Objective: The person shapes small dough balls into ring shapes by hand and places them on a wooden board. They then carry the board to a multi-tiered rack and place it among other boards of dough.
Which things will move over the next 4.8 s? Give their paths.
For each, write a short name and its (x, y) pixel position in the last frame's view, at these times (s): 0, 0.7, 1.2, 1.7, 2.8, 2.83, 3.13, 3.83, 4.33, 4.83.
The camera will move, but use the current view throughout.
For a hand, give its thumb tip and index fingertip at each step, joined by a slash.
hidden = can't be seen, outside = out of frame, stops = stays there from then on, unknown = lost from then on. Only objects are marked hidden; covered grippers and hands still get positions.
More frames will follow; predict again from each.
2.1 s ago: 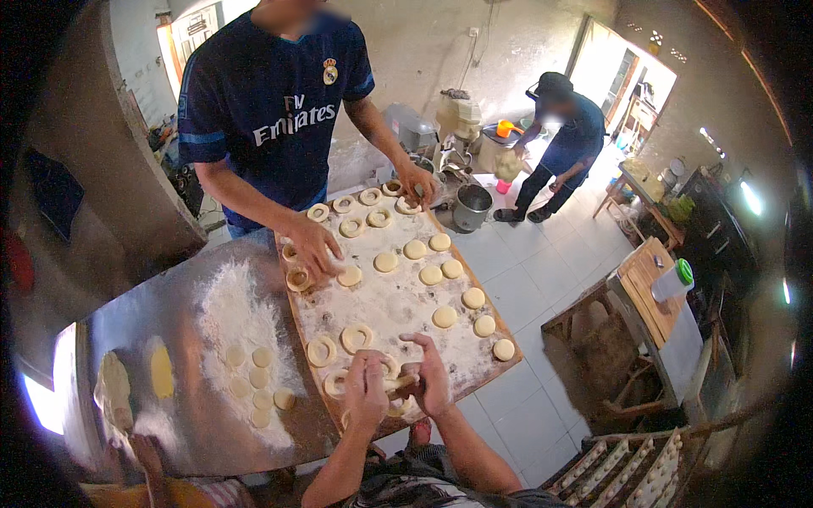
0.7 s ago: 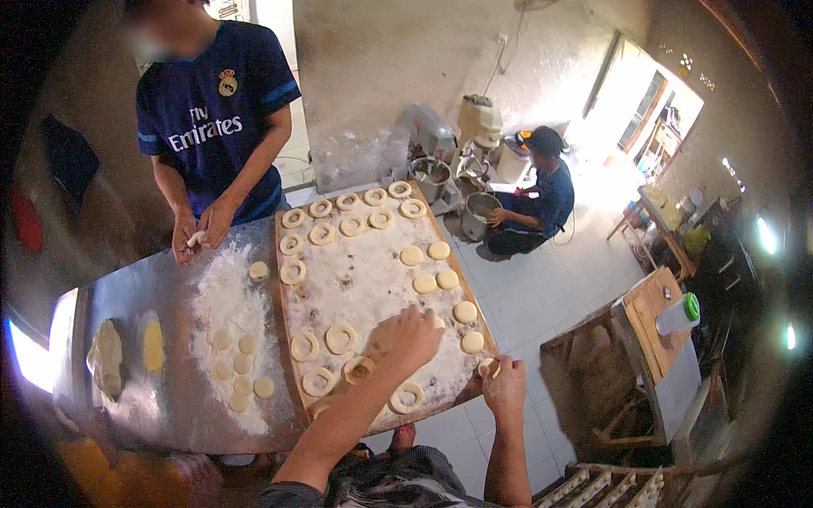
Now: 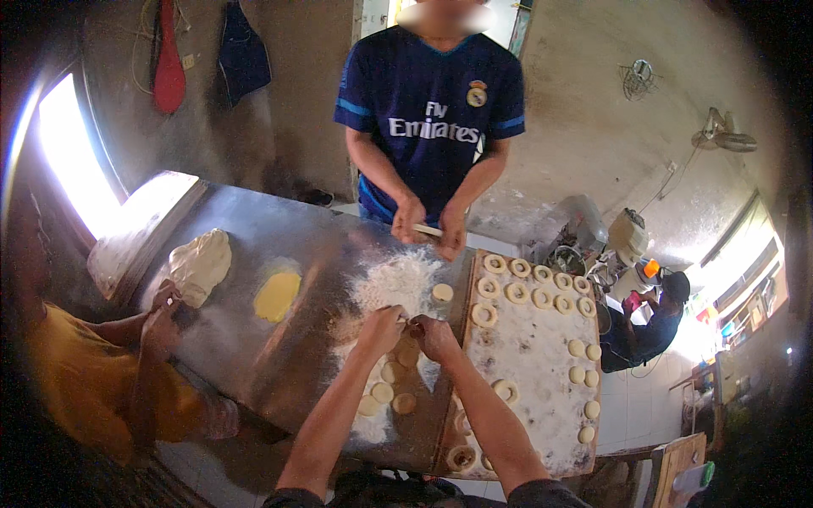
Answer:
dough ring: (413, 325) (410, 338) (437, 377) (506, 417) (538, 426) (535, 429) (533, 426) hidden hidden (535, 429)
dough ring: (587, 434) (587, 434) (587, 434) (587, 434) (587, 434) (587, 434) (587, 434) (582, 422) (459, 361) (408, 334)
small dough disc: (592, 409) (592, 409) (592, 409) (592, 409) (592, 409) (592, 409) (592, 409) (594, 402) (397, 355) hidden
left hand: (398, 325)/(399, 316) (414, 351)/(409, 336) (406, 360)/(414, 345) (484, 390)/(488, 390) (525, 418)/(522, 387) (519, 425)/(520, 390) (511, 424)/(514, 387) (589, 408)/(594, 396) (398, 354)/(396, 345) (381, 337)/(378, 326)
right hand: (414, 332)/(414, 328) (420, 335)/(439, 309) (443, 365)/(445, 344) (506, 400)/(501, 369) (541, 420)/(562, 411) (534, 423)/(558, 410) (522, 425)/(550, 401) (572, 431)/(580, 429) (456, 362)/(463, 350) (410, 333)/(419, 326)

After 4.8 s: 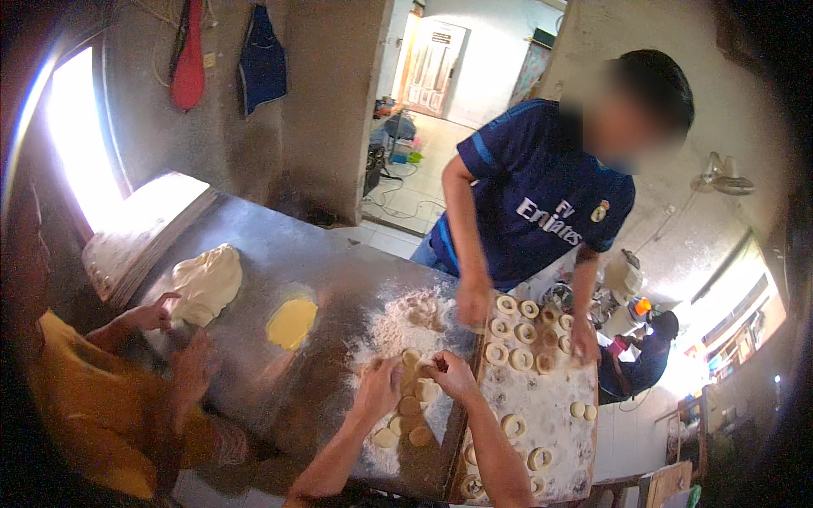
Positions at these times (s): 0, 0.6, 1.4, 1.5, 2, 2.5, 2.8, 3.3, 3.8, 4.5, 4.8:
dough ring: (427, 371) (422, 379) (521, 435) (539, 433) (573, 434) (536, 422) (538, 426) stops
dough ring: hidden hidden hidden hidden hidden hidden hidden (415, 433) (415, 403) (427, 418) (451, 403)
left hand: (400, 372)/(397, 362) (415, 390)/(417, 364) (498, 413)/(499, 406) (519, 414)/(519, 410) (559, 419)/(557, 417) (518, 418)/(515, 392) (523, 424)/(524, 399) (402, 426)/(389, 418) (411, 410)/(402, 400) (413, 413)/(405, 382) (445, 407)/(440, 392)
right hand: (425, 369)/(433, 363) (426, 385)/(427, 367) (548, 418)/(524, 395) (558, 416)/(533, 400) (583, 420)/(564, 403) (528, 421)/(545, 404) (527, 425)/(547, 408) (417, 417)/(426, 413) (416, 407)/(428, 399) (426, 407)/(428, 396) (471, 406)/(451, 395)

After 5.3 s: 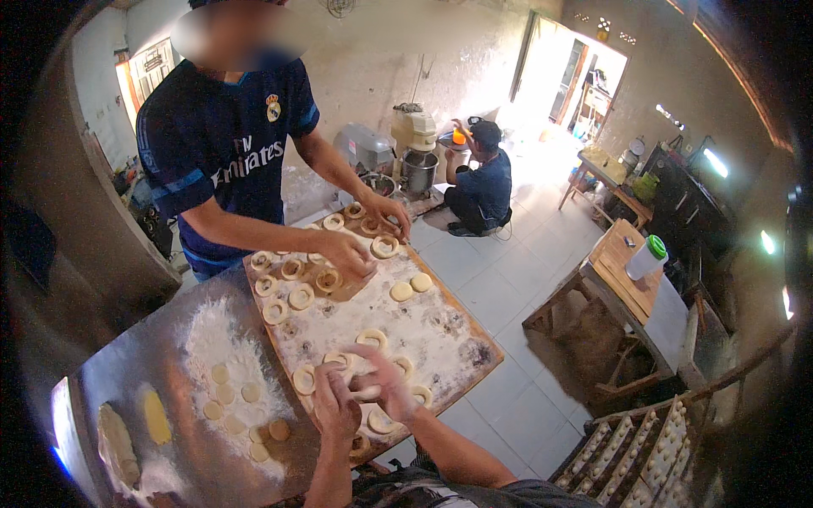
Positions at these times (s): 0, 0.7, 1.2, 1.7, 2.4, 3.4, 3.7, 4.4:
dough ring: (365, 392) (447, 378) stops
dough ring: hidden hidden hidden (285, 443) (262, 421) (359, 371) (432, 371) (477, 354)
left hand: (338, 373)/(338, 368) (431, 340)/(405, 322) (433, 374)/(411, 342) (301, 451)/(292, 449) (268, 427)/(250, 415) (339, 379)/(346, 377) (430, 352)/(425, 349) (471, 343)/(456, 323)
right hand: (359, 368)/(344, 348) (449, 346)/(467, 326) (447, 363)/(455, 330) (290, 425)/(278, 417) (264, 407)/(261, 388) (352, 378)/(347, 353) (437, 352)/(423, 337) (477, 346)/(495, 317)

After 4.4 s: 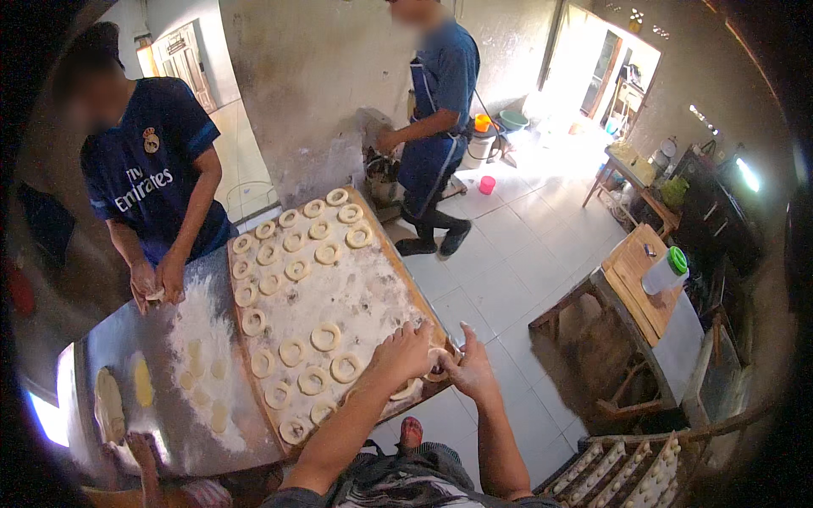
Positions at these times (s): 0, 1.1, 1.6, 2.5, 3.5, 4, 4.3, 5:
dough ring: hidden (246, 412) (216, 403) (281, 383) (378, 355) stops
dough ring: hidden hidden hidden hidden hidden hidden (268, 393) (216, 405)
left hand: (434, 352)/(422, 327) (226, 422)/(221, 416) (191, 405)/(175, 397) (240, 371)/(249, 368) (359, 308)/(331, 297) (374, 351)/(351, 314) (264, 402)/(245, 386) (212, 417)/(214, 412)
right hand: (440, 357)/(469, 326) (231, 415)/(233, 402) (198, 411)/(196, 390) (271, 349)/(255, 341) (389, 309)/(427, 288) (384, 347)/(397, 302) (269, 394)/(268, 379) (222, 412)/(217, 389)

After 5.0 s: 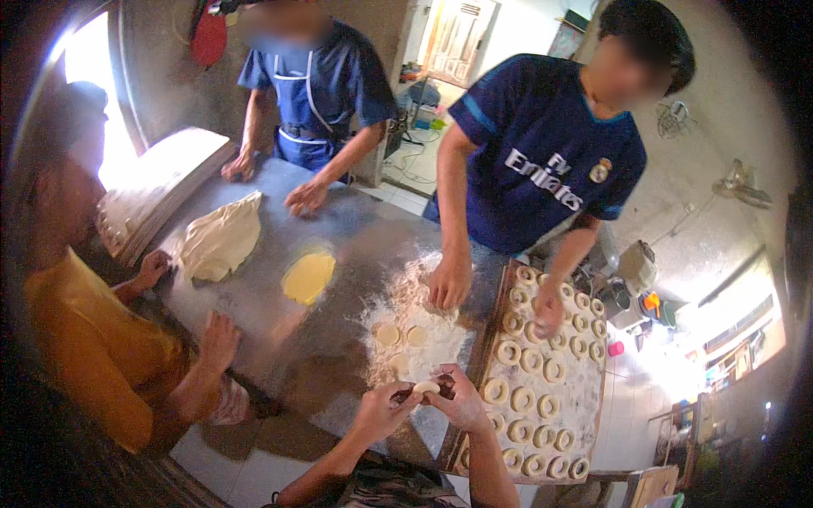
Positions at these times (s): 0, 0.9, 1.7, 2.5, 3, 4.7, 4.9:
dough ring: (426, 387) (464, 405) (600, 437) (578, 442) hidden (577, 443) (577, 443)
dough ring: hidden hidden hidden hidden hidden (478, 373) (526, 389)
left hand: (421, 399)/(410, 388) (459, 404)/(455, 382) (588, 431)/(587, 426) (590, 426)/(586, 405) (569, 427)/(577, 403) (479, 379)/(473, 363) (531, 389)/(525, 379)
right hand: (424, 396)/(435, 373) (467, 393)/(462, 379) (599, 439)/(595, 421) (587, 433)/(601, 429) (575, 434)/(601, 417) (509, 378)/(493, 357) (551, 394)/(538, 371)

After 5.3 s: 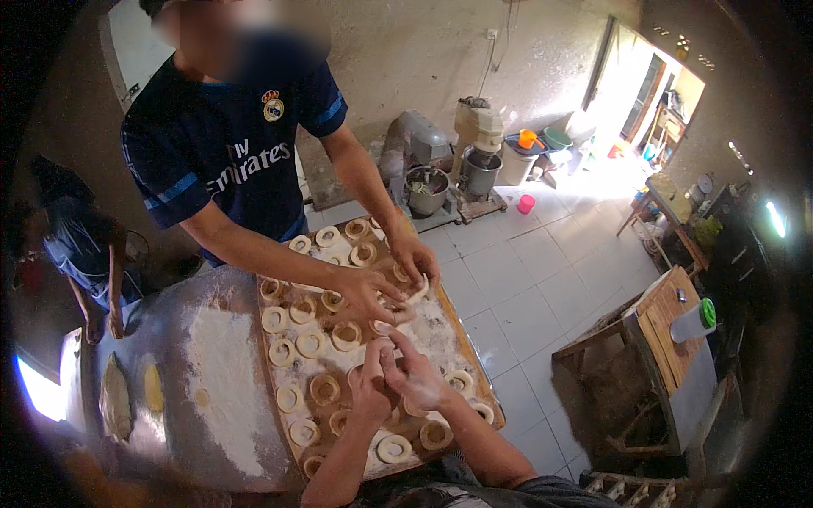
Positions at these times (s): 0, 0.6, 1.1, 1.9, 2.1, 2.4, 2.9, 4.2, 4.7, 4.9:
floured wooden board: (366, 349) (366, 349) (366, 349) (366, 349) (366, 349) (366, 349) (366, 349) (354, 337) outside outside
dough ring: (391, 361) (416, 320) (403, 347) (403, 363) (403, 363) (403, 363) (403, 363) hidden hidden hidden
left hand: (387, 353)/(388, 345) (408, 316)/(393, 309) (390, 361)/(374, 325) (358, 389)/(334, 363) (294, 454)/(278, 445) (292, 466)/(283, 464) (306, 462)/(298, 460) (319, 501)/(333, 477) outside outside
right hand: (406, 349)/(388, 334) (417, 315)/(420, 299) (405, 355)/(409, 325) (464, 351)/(469, 326) (513, 367)/(513, 357) (488, 387)/(493, 378) (486, 383)/(493, 374) (515, 338)/(514, 317) outside/(329, 506) outside

